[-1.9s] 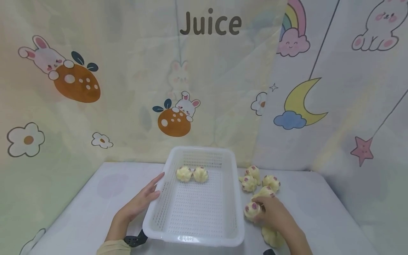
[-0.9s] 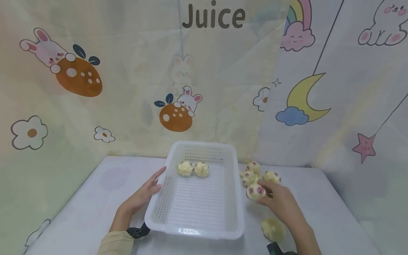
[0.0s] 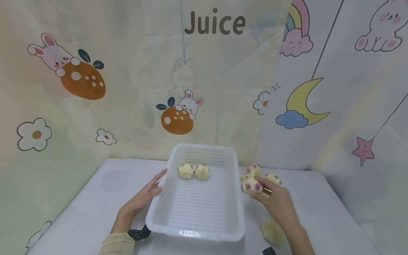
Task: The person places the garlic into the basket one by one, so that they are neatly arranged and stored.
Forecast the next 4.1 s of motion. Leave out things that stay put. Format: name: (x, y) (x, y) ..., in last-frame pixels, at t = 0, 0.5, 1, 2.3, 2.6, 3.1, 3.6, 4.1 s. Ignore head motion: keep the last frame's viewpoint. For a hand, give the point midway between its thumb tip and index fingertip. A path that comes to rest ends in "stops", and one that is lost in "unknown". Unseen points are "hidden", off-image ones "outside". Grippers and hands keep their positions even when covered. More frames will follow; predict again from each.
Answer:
garlic bulb with purple spots: (251, 185) (243, 183) (232, 176) (188, 172) (186, 180) (184, 187) stops
right hand: (256, 187) (247, 185) (236, 177) (193, 175) (190, 180) (189, 188) stops

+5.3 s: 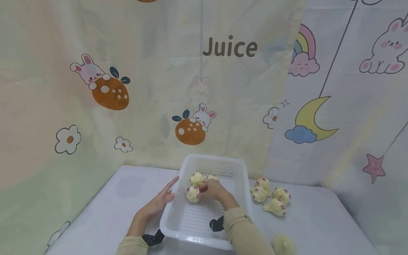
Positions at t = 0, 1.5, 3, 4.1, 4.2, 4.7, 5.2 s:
garlic bulb with purple spots: (284, 246) (284, 246) (273, 224) (269, 227) stops
right hand: (199, 197) (287, 222) (278, 225) (279, 231) (278, 229) (273, 231) (268, 228)

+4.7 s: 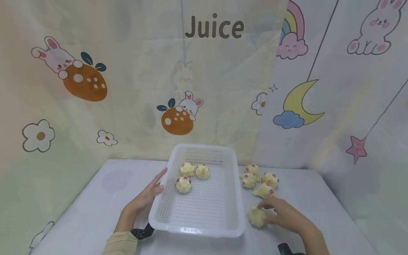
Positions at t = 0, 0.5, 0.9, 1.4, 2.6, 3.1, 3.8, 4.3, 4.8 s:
garlic bulb with purple spots: (258, 217) (257, 215) (255, 212) (255, 207) (252, 200) (250, 201) (250, 199) (251, 192) (252, 185)
right hand: (263, 218) (258, 216) (255, 212) (259, 204) (252, 201) (252, 203) (253, 201) (255, 196) (257, 190)

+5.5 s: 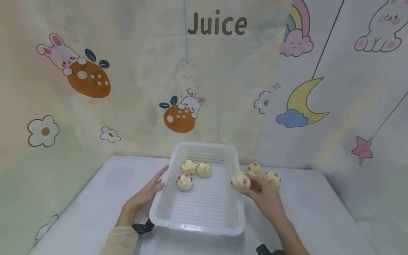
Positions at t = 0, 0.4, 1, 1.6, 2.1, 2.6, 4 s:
garlic bulb with purple spots: (240, 181) (234, 181) (225, 173) (210, 170) (207, 176) (205, 183) (203, 182)
right hand: (245, 185) (239, 184) (230, 173) (215, 170) (212, 177) (210, 183) (208, 185)

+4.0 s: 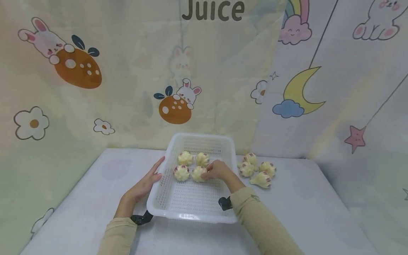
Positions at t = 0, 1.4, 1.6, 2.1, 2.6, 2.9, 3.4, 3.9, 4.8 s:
right hand: (205, 177) (272, 173) (270, 177) (268, 179) (270, 180) (269, 179) (268, 181) (267, 184) (263, 184)

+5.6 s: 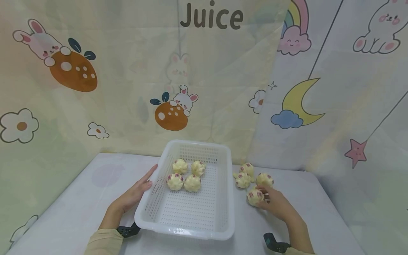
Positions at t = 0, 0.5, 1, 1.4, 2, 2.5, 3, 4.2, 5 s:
garlic bulb with purple spots: (255, 197) (251, 196) (248, 195) (250, 188) (244, 178) (223, 184) (200, 196) (180, 196) (174, 203)
right hand: (258, 198) (256, 199) (253, 197) (256, 191) (251, 181) (228, 188) (206, 203) (183, 198) (179, 202)

